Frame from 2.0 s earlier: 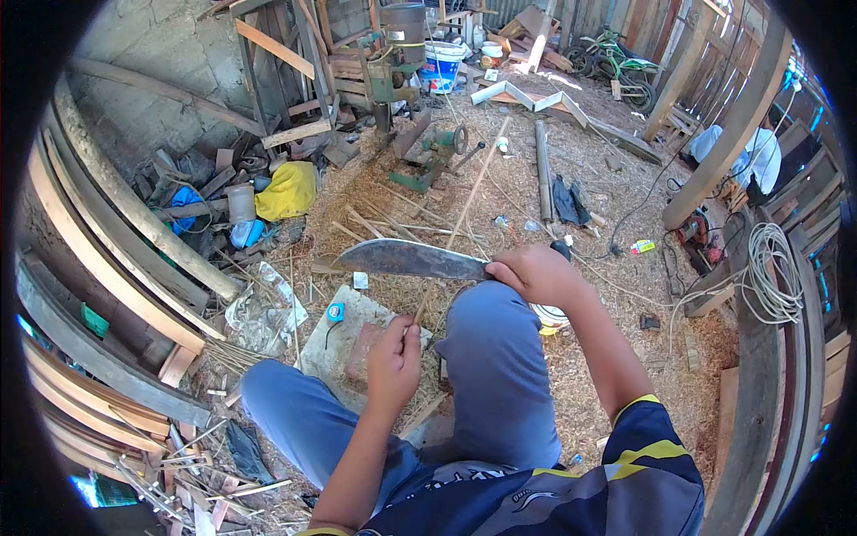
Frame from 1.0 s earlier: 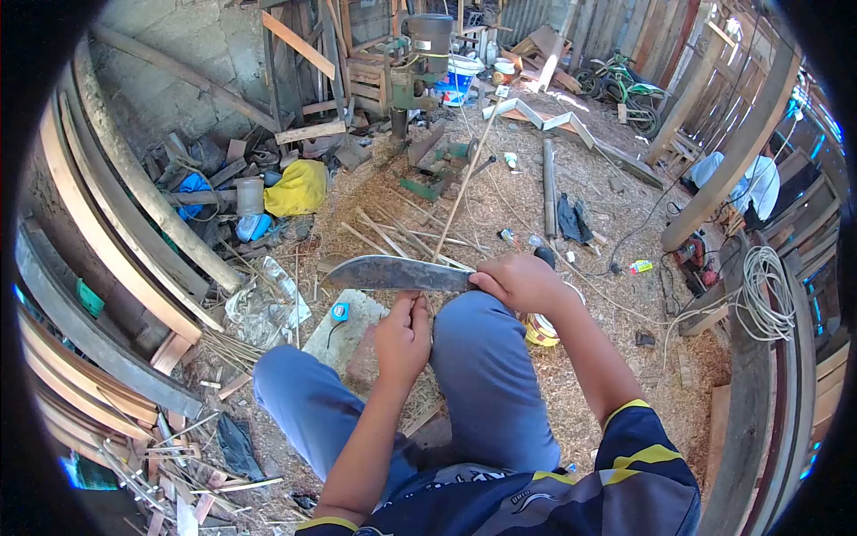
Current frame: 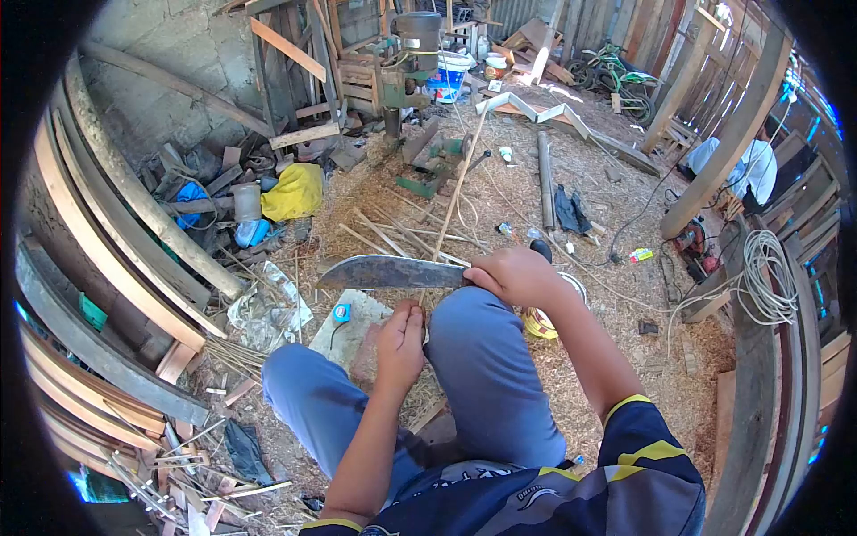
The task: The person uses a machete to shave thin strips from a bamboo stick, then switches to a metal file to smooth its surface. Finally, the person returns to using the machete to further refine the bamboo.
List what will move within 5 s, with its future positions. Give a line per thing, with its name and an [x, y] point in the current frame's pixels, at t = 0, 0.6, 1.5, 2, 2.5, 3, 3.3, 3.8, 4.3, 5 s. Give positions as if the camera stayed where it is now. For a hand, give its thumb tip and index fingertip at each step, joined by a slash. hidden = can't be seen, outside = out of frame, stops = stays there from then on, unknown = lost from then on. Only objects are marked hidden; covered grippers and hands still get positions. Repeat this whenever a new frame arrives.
machete with black handle: [415, 273] [422, 265] [421, 266] [427, 260] [404, 271] [419, 266] [439, 257] [406, 272] [394, 283] [423, 262]
thin bamboo stick: [453, 206] [447, 223] [442, 224] [449, 235] [413, 213] [429, 230] [437, 243] [430, 213] [425, 207] [433, 242]
left hand: [416, 308]/[424, 313] [416, 327]/[425, 334] [412, 326]/[423, 327] [408, 330]/[420, 334] [395, 309]/[408, 325] [396, 330]/[403, 346] [394, 348]/[400, 363] [402, 313]/[414, 330] [395, 304]/[408, 323] [390, 340]/[394, 355]
right hand: [467, 276]/[481, 280] [477, 271]/[489, 277] [473, 273]/[485, 277] [479, 271]/[488, 273] [459, 277]/[472, 281] [473, 272]/[484, 275] [491, 266]/[502, 273] [460, 279]/[471, 280] [445, 283]/[460, 284] [476, 271]/[487, 275]

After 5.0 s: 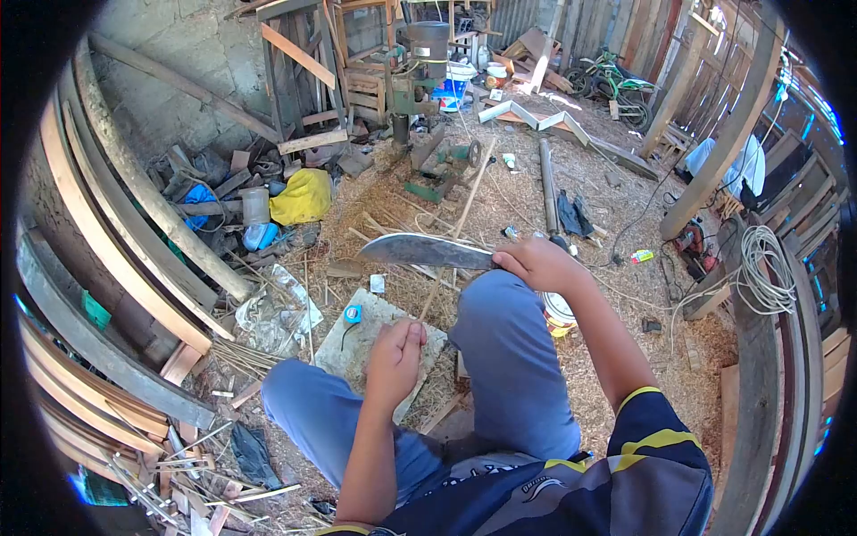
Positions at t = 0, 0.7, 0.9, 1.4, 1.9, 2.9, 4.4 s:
machete with black handle: [445, 253] [440, 255] [441, 254] [462, 249] [442, 259] [427, 265] [469, 247]
thin bamboo stick: [457, 233] [462, 232] [460, 235] [471, 245] [459, 235] [458, 237] [464, 298]
left hand: [416, 326]/[419, 342] [424, 325]/[427, 311] [419, 328]/[421, 309] [425, 342]/[429, 332] [436, 313]/[443, 311] [435, 316]/[434, 323] [425, 371]/[423, 373]
right hand: [496, 260]/[505, 266] [492, 261]/[500, 268] [490, 260]/[497, 267] [511, 257]/[519, 265] [491, 262]/[501, 268] [479, 266]/[488, 269] [516, 254]/[521, 262]

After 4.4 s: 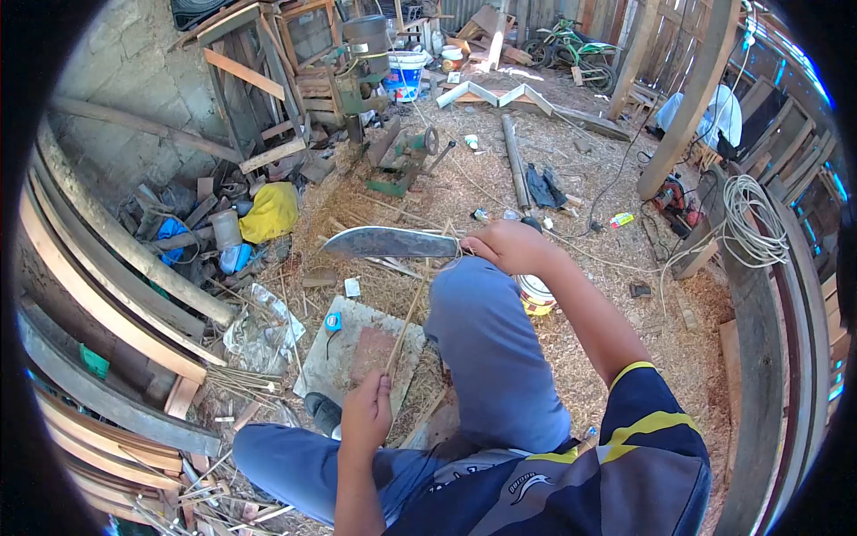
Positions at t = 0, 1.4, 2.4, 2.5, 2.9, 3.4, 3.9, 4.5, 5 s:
machete with black handle: [415, 244] [389, 262] [424, 240] [406, 250] [385, 259] [434, 233] [376, 268] [409, 255] [440, 243]
thin bamboo stick: [416, 297] [397, 233] [417, 271] [409, 238] [406, 239] [418, 286] [400, 228] [410, 274] [427, 281]
left hand: [387, 377]/[386, 378] [382, 315]/[389, 326] [394, 351]/[398, 361] [393, 327]/[398, 337] [385, 323]/[389, 331] [391, 365]/[397, 375] [386, 309]/[390, 314] [387, 356]/[388, 358] [394, 361]/[394, 364]
right hand: [464, 245]/[473, 251] [440, 256]/[451, 259] [477, 243]/[485, 249] [460, 249]/[471, 255] [439, 257]/[449, 259] [487, 238]/[490, 246] [430, 259]/[441, 263] [458, 245]/[470, 249] [491, 234]/[504, 241]

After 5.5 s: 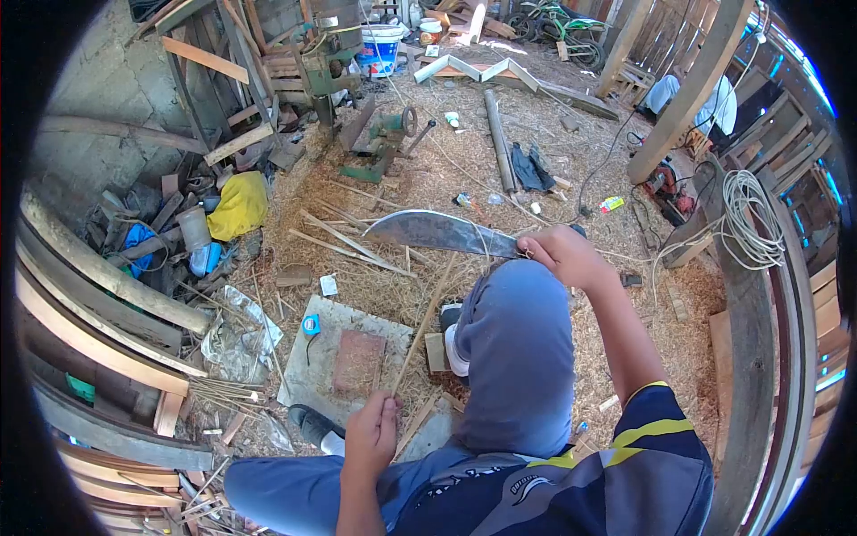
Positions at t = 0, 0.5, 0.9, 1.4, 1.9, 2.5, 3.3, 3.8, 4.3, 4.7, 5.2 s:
machete with black handle: [466, 237] [385, 282] [413, 260] [456, 238] [394, 271] [472, 233] [405, 274] [387, 282] [369, 292] [368, 292] [383, 278]
thin bamboo stick: [420, 331] [415, 243] [411, 282] [421, 327] [413, 253] [430, 325] [439, 252] [418, 261] [404, 274] [402, 286] [407, 313]
left hand: [390, 402]/[394, 403] [393, 341]/[402, 348] [388, 379]/[393, 378] [397, 393]/[400, 392] [393, 358]/[394, 355] [401, 398]/[402, 394] [412, 355]/[412, 354] [398, 363]/[402, 361] [384, 372]/[387, 370] [382, 386]/[383, 382] [384, 403]/[385, 400]
right hand: [521, 245]/[524, 254] [445, 272]/[460, 273] [474, 258]/[488, 261] [518, 247]/[525, 255] [459, 267]/[470, 270] [529, 247]/[532, 254] [468, 263]/[486, 263] [448, 270]/[465, 269] [425, 282]/[442, 280] [426, 281]/[447, 278] [446, 271]/[460, 272]

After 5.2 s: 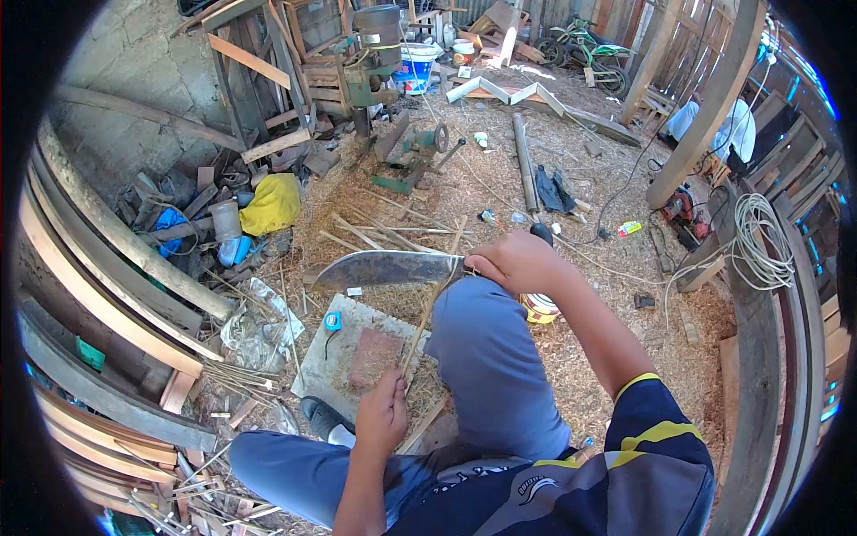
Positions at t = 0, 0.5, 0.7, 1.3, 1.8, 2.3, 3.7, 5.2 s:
machete with black handle: [412, 267] [450, 247] [467, 241] [422, 264] [460, 245] [471, 242] [495, 213] [351, 334]
thin bamboo stick: [431, 301] [431, 329] [434, 330] [432, 267] [427, 326] [434, 328] [392, 317] [295, 381]
left hand: [402, 383]/[403, 380] [398, 397]/[399, 394] [398, 399]/[399, 396] [407, 357]/[409, 352] [406, 387]/[407, 384] [406, 395]/[407, 393] [385, 390]/[389, 382] [302, 376]/[294, 366]
right hand: [469, 264]/[481, 268] [505, 253]/[514, 260] [521, 251]/[527, 260] [480, 261]/[491, 265] [516, 254]/[520, 259] [527, 252]/[531, 257] [531, 227]/[546, 246] [380, 359]/[391, 353]

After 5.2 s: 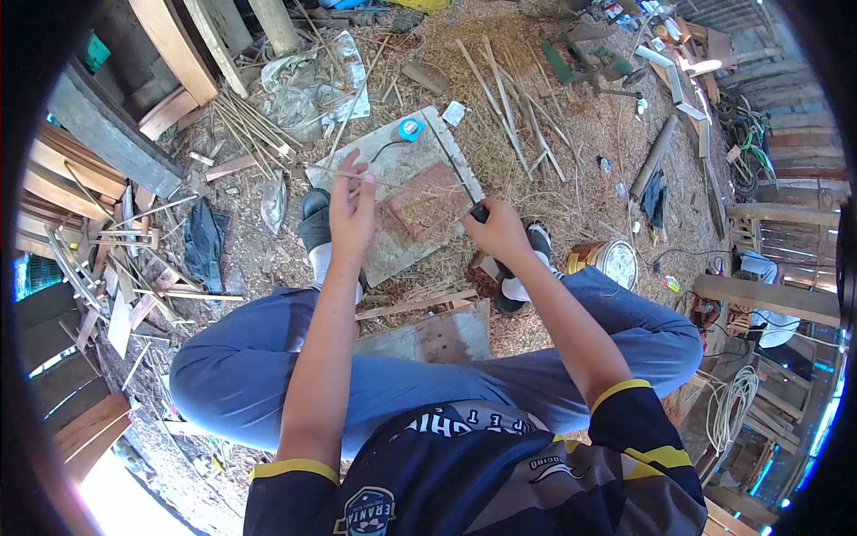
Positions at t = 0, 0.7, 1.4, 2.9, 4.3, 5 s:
machete with black handle: [453, 166] [404, 193] [425, 197] [424, 201] [441, 212] [448, 217]
thin bamboo stick: [351, 176] [377, 184] [374, 182] [387, 192] [394, 197] [398, 198]
left hand: [368, 176]/[362, 156] [373, 184]/[373, 181] [378, 182]/[375, 183] [394, 194]/[391, 192] [400, 198]/[397, 196] [401, 198]/[399, 197]
right hand: [467, 219]/[477, 219] [430, 237]/[441, 245] [454, 234]/[461, 248] [452, 242]/[454, 251] [475, 251]/[482, 261] [479, 253]/[483, 262]

